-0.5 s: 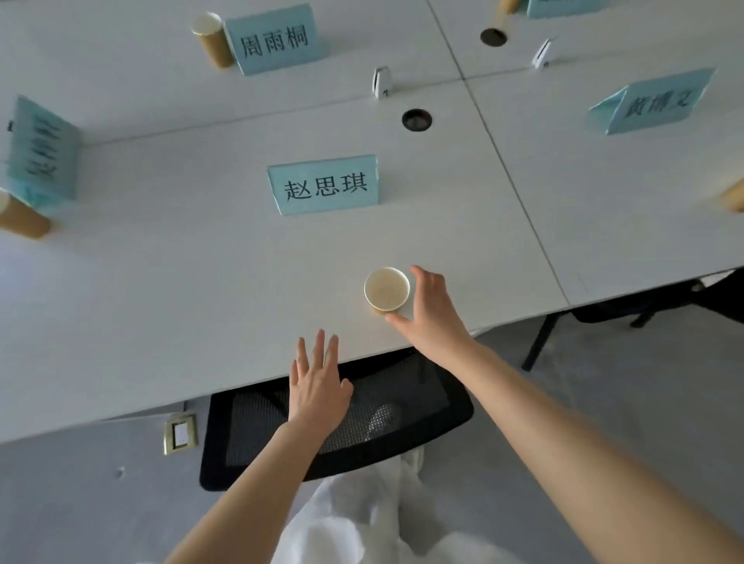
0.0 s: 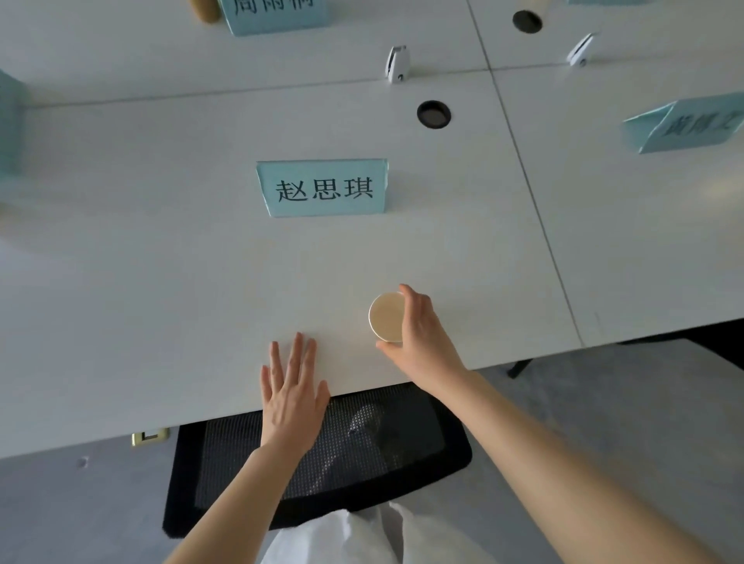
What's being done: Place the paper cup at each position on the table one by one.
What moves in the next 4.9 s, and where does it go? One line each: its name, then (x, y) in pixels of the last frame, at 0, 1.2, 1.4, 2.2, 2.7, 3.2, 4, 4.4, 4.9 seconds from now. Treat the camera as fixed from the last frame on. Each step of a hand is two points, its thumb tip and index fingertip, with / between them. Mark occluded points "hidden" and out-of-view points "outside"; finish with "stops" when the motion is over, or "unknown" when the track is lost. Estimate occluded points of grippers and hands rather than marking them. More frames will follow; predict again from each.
brown paper cup: (388, 317) (410, 177) (409, 180) (406, 186) stops
left hand: (320, 379)/(306, 337) (344, 295)/(326, 265) (343, 296)/(326, 266) (406, 296)/(392, 261) (727, 447)/(730, 418) outside outside outside outside/(714, 262)
right hand: (378, 341)/(402, 285) (394, 189)/(434, 143) (398, 195)/(431, 147) (564, 353)/(576, 329) outside outside outside outside outside

